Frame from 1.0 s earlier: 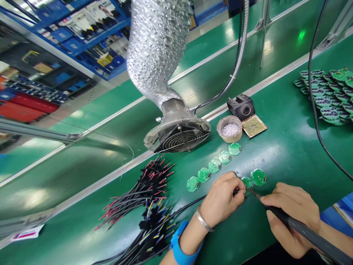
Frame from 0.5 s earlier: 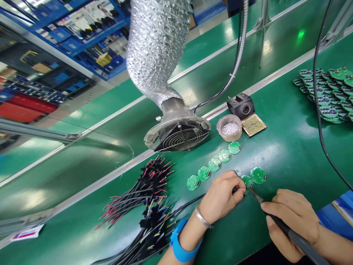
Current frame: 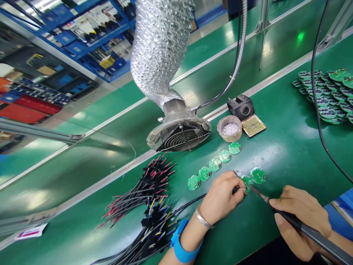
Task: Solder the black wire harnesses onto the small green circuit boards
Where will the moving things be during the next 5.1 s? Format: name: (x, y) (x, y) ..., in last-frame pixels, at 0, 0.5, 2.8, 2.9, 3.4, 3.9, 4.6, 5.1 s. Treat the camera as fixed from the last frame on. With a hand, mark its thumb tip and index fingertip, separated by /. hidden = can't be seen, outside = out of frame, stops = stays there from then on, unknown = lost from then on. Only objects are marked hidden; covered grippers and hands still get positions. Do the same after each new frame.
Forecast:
soldering iron: (301, 226) (305, 219) (276, 192) (276, 194) (286, 199) (289, 196) (297, 196) (300, 199)
black wire harness with yellow and blue leads: (194, 200) (195, 202) (203, 200) stops
black wire harness with yellow and blue leads: hidden hidden (128, 245) (140, 233) (194, 218) (193, 216) (207, 211) (206, 209)
left hand: (242, 189)/(245, 193) (244, 194)/(243, 195) (136, 210)/(136, 211) (147, 205)/(146, 207) (257, 202)/(256, 184) (264, 200)/(260, 204) (260, 192)/(262, 191) (260, 185)/(258, 189)
right hand: (283, 214)/(273, 209) (284, 210)/(275, 205) (264, 187)/(257, 176) (264, 188)/(257, 177) (261, 191)/(260, 178) (261, 188)/(261, 173) (266, 187)/(269, 173) (266, 189)/(272, 177)

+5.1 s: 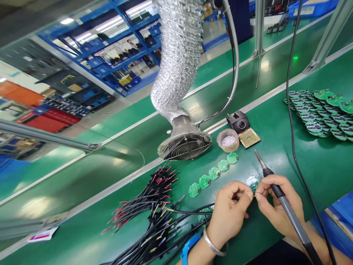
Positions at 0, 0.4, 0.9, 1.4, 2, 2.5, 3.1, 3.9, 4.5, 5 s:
soldering iron: (286, 205) (293, 203) (298, 195) (298, 194) (304, 200) (302, 203) (297, 205) (310, 208) (303, 207) (304, 213)
black wire harness with yellow and blue leads: (203, 213) (201, 206) (202, 204) (203, 203) (203, 203) stops
left hand: (252, 192)/(251, 196) (247, 188)/(249, 192) (246, 187)/(249, 192) (247, 187)/(248, 191) (247, 187)/(249, 191) (249, 188)/(250, 191) (249, 188)/(250, 190) stops
right hand: (258, 196)/(262, 184) (273, 190)/(267, 179) (278, 192)/(271, 188) (278, 191)/(271, 187) (284, 197)/(276, 190) (283, 199)/(273, 191) (278, 198)/(269, 192) (290, 203)/(280, 195) (284, 202)/(275, 195) (283, 205)/(276, 200)

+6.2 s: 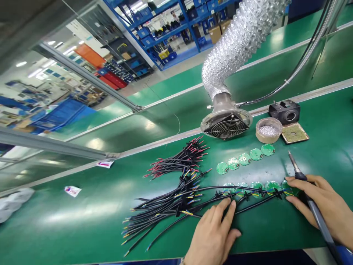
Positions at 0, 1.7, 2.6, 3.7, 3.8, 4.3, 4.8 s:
soldering iron: (312, 206) (312, 187) (268, 212) (267, 209) (268, 213) (276, 202) (274, 195)
black wire harness with yellow and blue leads: (236, 213) (226, 228) stops
short black wire harness with red leads: hidden (162, 149) (228, 197) (229, 199) (229, 200) (232, 197) (230, 197)
left hand: (235, 224)/(237, 203) (163, 146)/(160, 146) (234, 194)/(237, 204) (236, 194)/(235, 201) (237, 195)/(235, 201) (231, 188)/(233, 192) (228, 189)/(229, 194)
right hand: (292, 196)/(288, 182) (290, 191)/(288, 179) (245, 197)/(244, 186) (243, 199)/(245, 186) (242, 199)/(244, 185) (255, 189)/(246, 172) (258, 192)/(250, 190)

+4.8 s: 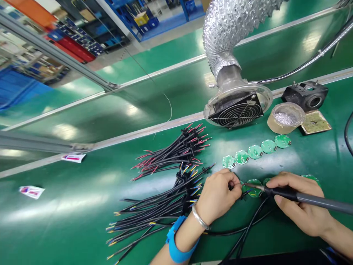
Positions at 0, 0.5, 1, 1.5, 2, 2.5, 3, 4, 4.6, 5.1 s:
soldering iron: (302, 197) (298, 196) (298, 204) (308, 203) (308, 200) (302, 201) (301, 203) (316, 196) (302, 203) (303, 201)
right hand: (278, 192)/(270, 191) (274, 191)/(266, 190) (276, 196)/(265, 196) (283, 196)/(275, 194) (283, 193)/(275, 192) (278, 196)/(269, 194) (277, 196)/(268, 195) (285, 186)/(280, 181) (277, 198)/(269, 195) (277, 195)/(270, 192)

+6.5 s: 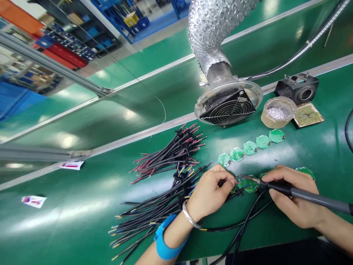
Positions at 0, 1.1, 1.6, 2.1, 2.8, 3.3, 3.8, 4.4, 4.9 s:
soldering iron: (297, 193) (292, 193) (302, 195) (302, 193) (305, 190) (284, 204) (293, 190) (292, 189) (303, 192)
left hand: (234, 180)/(236, 188) (232, 183)/(235, 188) (234, 183)/(236, 187) (234, 185)/(235, 185) (241, 187)/(236, 190) (246, 189)/(240, 192) (234, 185)/(236, 188) stops
right hand: (272, 187)/(265, 184) (270, 191)/(261, 188) (275, 189)/(268, 186) (276, 187)/(269, 185) (276, 183)/(270, 176) (252, 192)/(253, 176) (267, 183)/(256, 172) (269, 187)/(259, 185) (275, 186)/(266, 182)

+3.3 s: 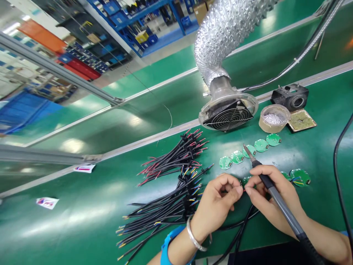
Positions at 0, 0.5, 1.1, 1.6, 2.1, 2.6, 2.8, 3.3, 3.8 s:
soldering iron: (279, 200) (286, 188) (286, 188) (294, 189) (295, 188) (294, 188) (292, 189) stops
left hand: (244, 188)/(239, 192) (234, 186)/(236, 189) (234, 185)/(237, 189) (234, 185)/(236, 190) (235, 184)/(236, 189) (236, 187)/(239, 189) (233, 184)/(236, 188) (236, 184)/(234, 188) (237, 183)/(237, 185)
right hand: (250, 190)/(250, 175) (263, 182)/(253, 172) (266, 187)/(256, 185) (271, 185)/(262, 181) (271, 182)/(267, 179) (270, 184)/(266, 182) (270, 187)/(267, 186) (270, 185)/(266, 185) (269, 187)/(263, 186)

